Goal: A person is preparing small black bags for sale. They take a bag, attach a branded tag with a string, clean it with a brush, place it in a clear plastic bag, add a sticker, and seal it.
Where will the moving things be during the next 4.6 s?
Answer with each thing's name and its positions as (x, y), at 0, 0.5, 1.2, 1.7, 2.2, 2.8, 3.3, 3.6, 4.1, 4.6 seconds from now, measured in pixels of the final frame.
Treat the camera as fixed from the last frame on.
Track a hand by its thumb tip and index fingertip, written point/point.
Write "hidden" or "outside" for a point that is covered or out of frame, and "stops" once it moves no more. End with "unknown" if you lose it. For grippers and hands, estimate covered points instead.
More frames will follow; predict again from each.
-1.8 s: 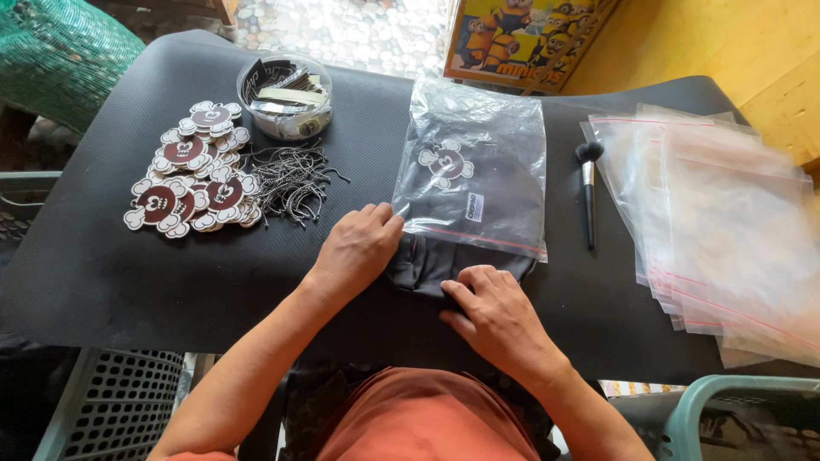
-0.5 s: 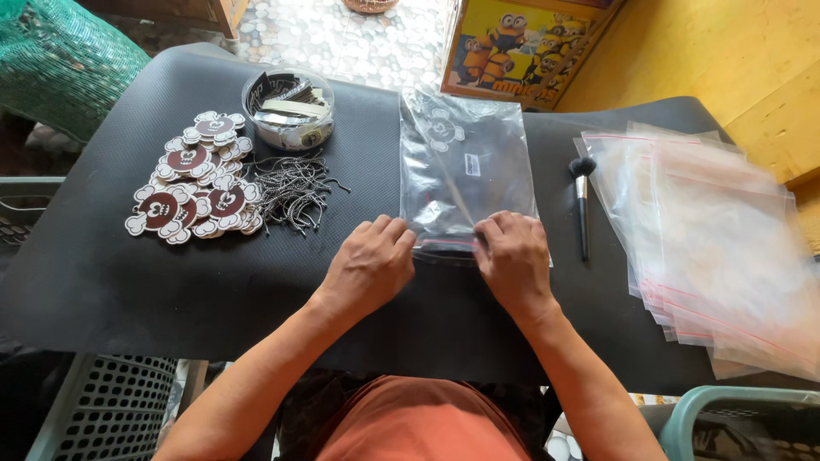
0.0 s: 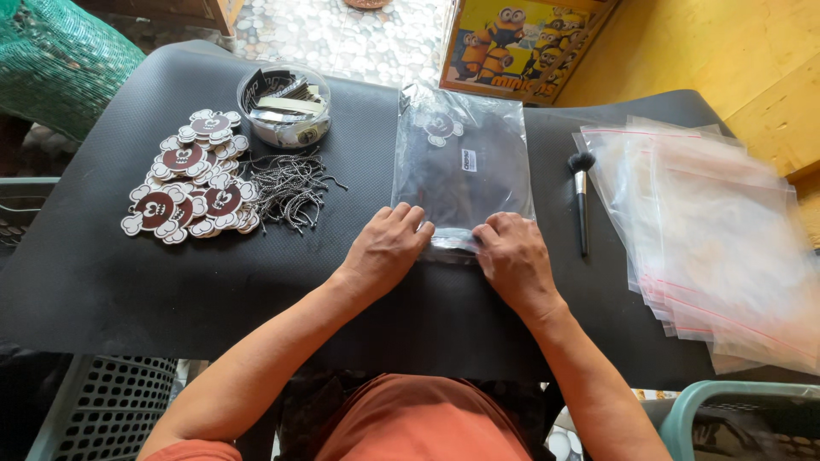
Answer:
left hand: (419, 231)/(421, 233) (411, 238)/(420, 234) (446, 245)/(452, 235) (440, 237)/(442, 237) (438, 242)/(445, 244) (436, 244)/(436, 253) (436, 246)/(437, 253) (434, 248)/(434, 256) (433, 256)/(436, 257) (432, 255)/(437, 256)
right hand: (480, 243)/(480, 235) (534, 258)/(531, 232) (499, 267)/(503, 239) (468, 240)/(476, 223) (528, 266)/(523, 250) (541, 254)/(544, 246) (538, 261)/(538, 250) (537, 262)/(539, 255) (537, 265)/(537, 258) (528, 276)/(519, 261)

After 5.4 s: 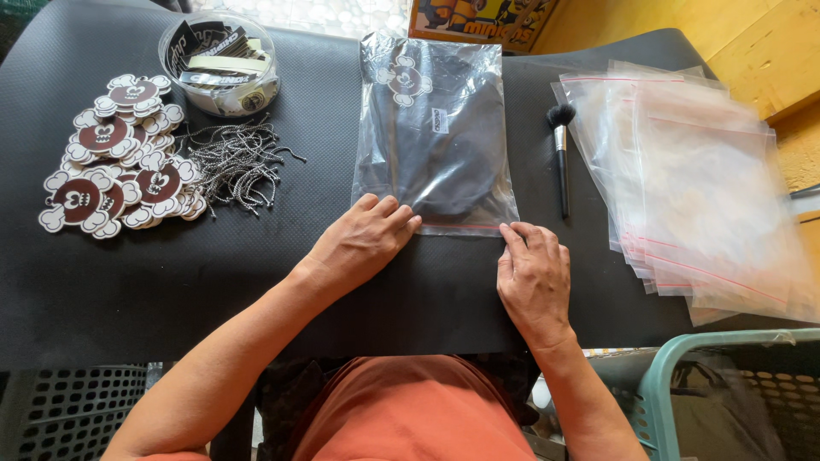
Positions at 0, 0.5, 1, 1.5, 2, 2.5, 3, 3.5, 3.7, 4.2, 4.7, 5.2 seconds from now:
left hand: (405, 228)/(409, 227) (403, 229)/(408, 227) (403, 227)/(411, 224) (402, 228)/(410, 224) (406, 224)/(414, 221) (461, 246)/(460, 243) (465, 246)/(465, 239) (472, 239)/(465, 234) (474, 240)/(469, 234) (484, 228)/(484, 226) (498, 225)/(497, 230) (489, 221)/(487, 227)
right hand: (511, 247)/(502, 229) (510, 248)/(502, 229) (509, 249)/(502, 230) (508, 246)/(500, 229) (500, 253)/(486, 228) (512, 250)/(491, 227) (518, 223)/(523, 203) (512, 220)/(522, 229) (512, 216)/(516, 224) (518, 221)/(525, 211) (523, 229)/(528, 204) (514, 227)/(513, 225)

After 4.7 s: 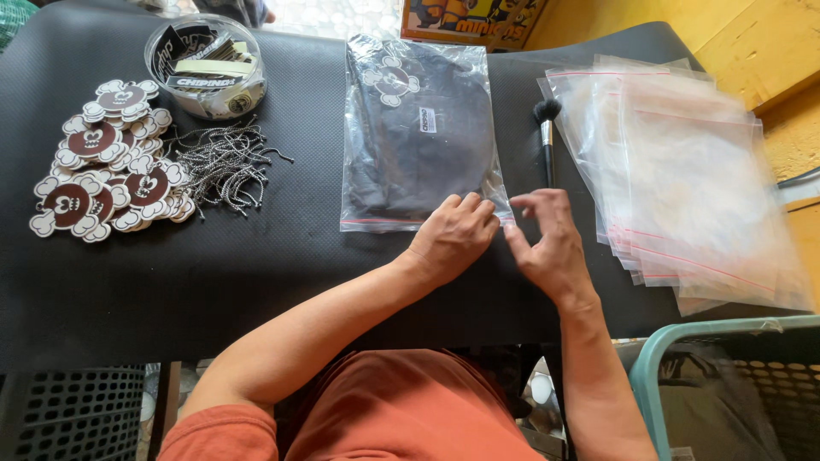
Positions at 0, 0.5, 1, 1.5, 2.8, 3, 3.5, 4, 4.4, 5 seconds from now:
left hand: (485, 220)/(484, 225) (476, 217)/(474, 222) (475, 216)/(474, 222) (475, 217)/(473, 221) (453, 217)/(444, 223) (452, 217)/(446, 223) (455, 221)/(453, 226) stops
right hand: (510, 223)/(514, 199) (501, 222)/(500, 220) (510, 219)/(509, 213) (507, 219)/(509, 221) (500, 228)/(497, 225) (502, 225)/(500, 218) (511, 230)/(500, 219) (510, 234)/(506, 228) (510, 235)/(502, 224) (514, 245)/(498, 227)

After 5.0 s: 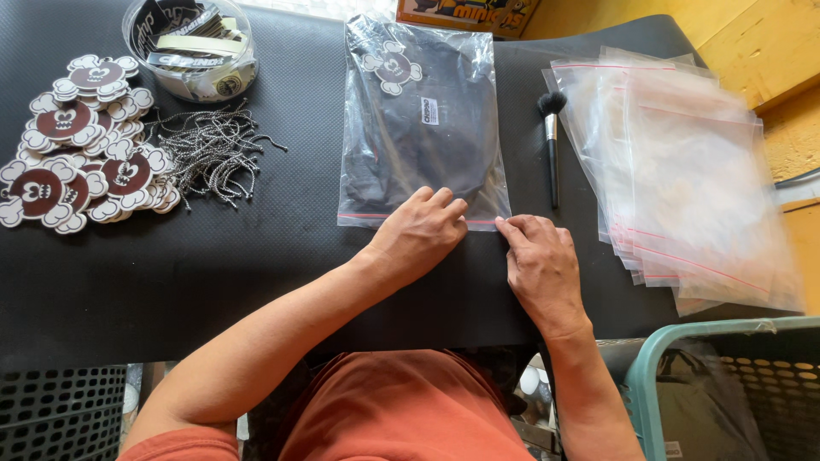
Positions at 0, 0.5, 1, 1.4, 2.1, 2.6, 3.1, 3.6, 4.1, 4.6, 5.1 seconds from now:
small black rectangular sticker: hidden hidden hidden hidden hidden hidden hidden hidden hidden (179, 19) outside
left hand: (454, 223)/(454, 225) (454, 223)/(454, 224) (454, 224)/(453, 225) (451, 223)/(451, 224) (448, 227)/(451, 227) (455, 233)/(457, 230) (456, 236)/(451, 238) (449, 241)/(454, 245) (454, 236)/(459, 239) (444, 230)/(451, 234) (448, 232)/(456, 235)
right hand: (515, 243)/(499, 224) (517, 246)/(502, 215) (514, 246)/(500, 219) (510, 248)/(497, 222) (504, 249)/(488, 223) (496, 247)/(480, 220) (493, 230)/(486, 208) (213, 42)/(213, 35) (200, 60)/(204, 51) (192, 21)/(196, 29) outside

